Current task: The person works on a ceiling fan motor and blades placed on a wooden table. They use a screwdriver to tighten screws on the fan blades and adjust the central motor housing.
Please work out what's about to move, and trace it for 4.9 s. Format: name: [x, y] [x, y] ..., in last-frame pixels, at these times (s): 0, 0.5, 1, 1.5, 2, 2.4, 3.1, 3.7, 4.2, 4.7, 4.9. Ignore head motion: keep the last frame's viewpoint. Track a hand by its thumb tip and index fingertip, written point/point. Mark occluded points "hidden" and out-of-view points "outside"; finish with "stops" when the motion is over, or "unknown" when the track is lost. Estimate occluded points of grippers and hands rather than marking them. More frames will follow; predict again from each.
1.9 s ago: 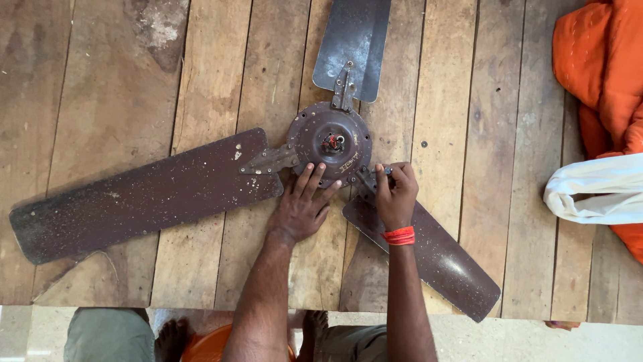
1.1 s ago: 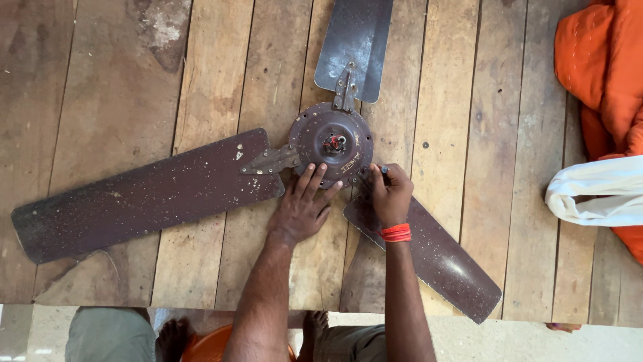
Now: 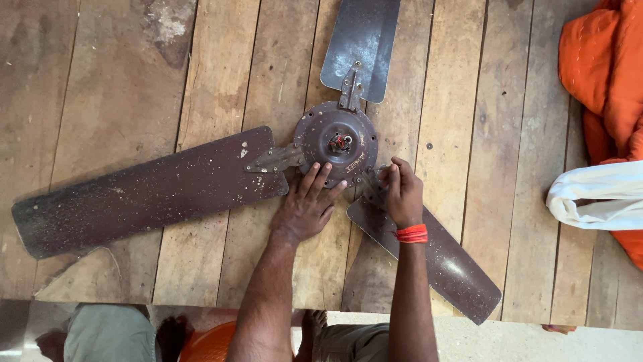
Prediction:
small blue-handled screwdriver: [387, 175] [381, 176] [377, 173] [399, 179] [396, 177] [393, 166] [383, 173] [381, 182] stops
right hand: [391, 165]/[389, 158] [387, 163]/[390, 183] [384, 164]/[388, 186] [386, 166]/[389, 185] [384, 163]/[386, 181] [389, 161]/[386, 166] [386, 160]/[388, 181] [371, 172]/[387, 191] [365, 182]/[373, 182] [370, 185]/[372, 180] [370, 182]/[374, 184]

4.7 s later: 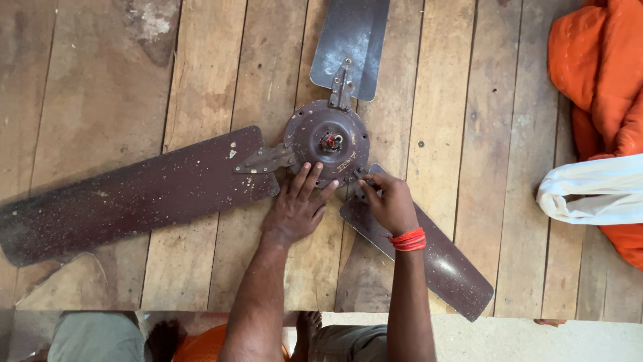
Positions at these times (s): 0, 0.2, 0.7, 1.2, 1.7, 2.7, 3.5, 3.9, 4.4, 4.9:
small blue-handled screwdriver: [375, 187] [374, 184] [373, 177] [473, 188] [486, 117] [386, 224] [393, 199] [410, 196] [403, 194] [409, 188]
right hand: [362, 183]/[364, 179] [363, 181]/[367, 183] [368, 167]/[373, 185] [471, 174]/[463, 168] [483, 109]/[476, 120] [391, 196]/[384, 198] [387, 195]/[383, 190] [403, 192]/[402, 184] [389, 186]/[395, 186] [406, 186]/[404, 181]

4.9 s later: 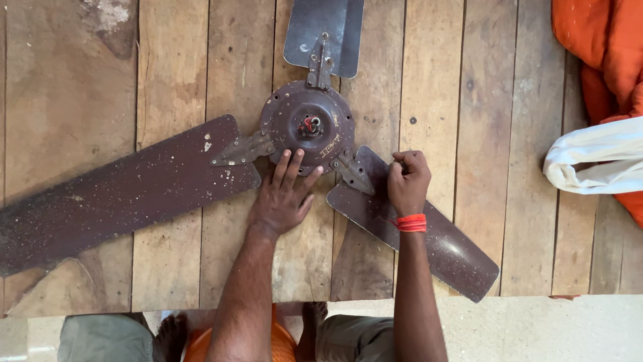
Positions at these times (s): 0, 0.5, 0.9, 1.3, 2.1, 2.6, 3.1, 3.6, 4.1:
small blue-handled screwdriver: [401, 165] [379, 191] [377, 195] [374, 198] [351, 206] [365, 199] [372, 185] [363, 187] [362, 191]
left hand: [312, 197]/[319, 167] [313, 198]/[320, 168] [313, 198]/[321, 170] [322, 215]/[319, 171] [318, 204]/[320, 169] stops
right hand: [398, 162]/[395, 158] [379, 178]/[377, 172] [381, 176]/[380, 172] [375, 179]/[377, 178] [334, 210]/[348, 206] [356, 198]/[360, 195] [361, 180]/[362, 178] [351, 180]/[356, 177] [352, 183]/[356, 183]

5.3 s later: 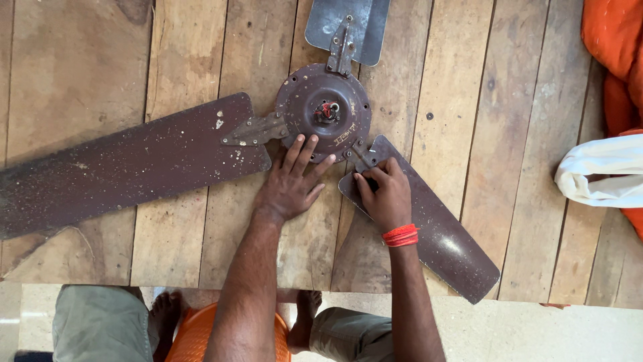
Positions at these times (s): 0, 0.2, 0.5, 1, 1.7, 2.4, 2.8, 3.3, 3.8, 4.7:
small blue-handled screwdriver: [370, 180] [379, 179] [395, 176] [382, 173] [397, 171] [387, 177] [388, 179] [385, 174] [379, 174] [379, 159]
right hand: [357, 176]/[365, 176] [364, 173]/[373, 176] [382, 167]/[391, 174] [374, 168]/[378, 165] [393, 160]/[400, 165] [380, 174]/[381, 174] [379, 172]/[388, 181] [375, 164]/[388, 186] [371, 170]/[381, 180] [370, 158]/[372, 156]

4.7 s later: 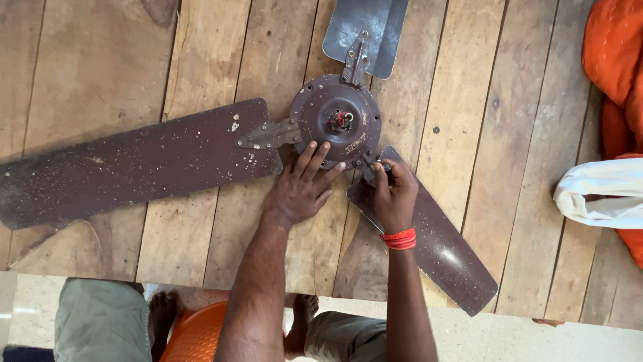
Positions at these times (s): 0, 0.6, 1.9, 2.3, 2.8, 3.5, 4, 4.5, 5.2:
small blue-handled screwdriver: [386, 168] [389, 158] [387, 153] [383, 138] [384, 150] [391, 145] [394, 143] [385, 142] [385, 143]
right hand: [377, 166]/[379, 164] [381, 155]/[384, 154] [385, 150]/[390, 143] [383, 149]/[383, 140] [391, 150]/[387, 141] [394, 143]/[389, 138] [389, 140]/[399, 131] [381, 141]/[386, 131] [374, 138]/[392, 131]

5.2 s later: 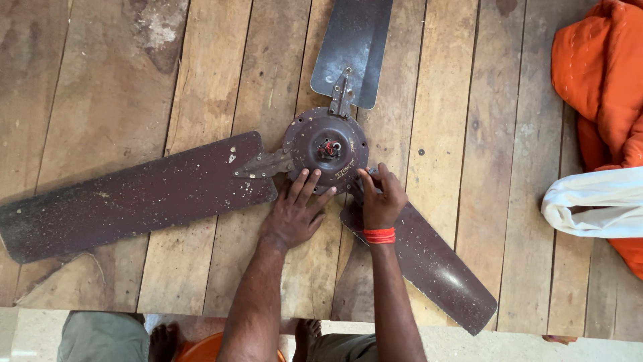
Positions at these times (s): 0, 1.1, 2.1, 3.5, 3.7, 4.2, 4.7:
small blue-handled screwdriver: [372, 175] hidden hidden [270, 169] [271, 168] hidden hidden
left hand: [326, 216]/[334, 188] [319, 211]/[325, 183] [310, 209]/[315, 187] [282, 172]/[279, 156] [280, 170]/[281, 152] [282, 173]/[283, 151] [281, 169]/[286, 154]
right hand: [362, 171]/[378, 163] [315, 211]/[317, 206] [307, 210]/[319, 196] [296, 209]/[314, 197] stops

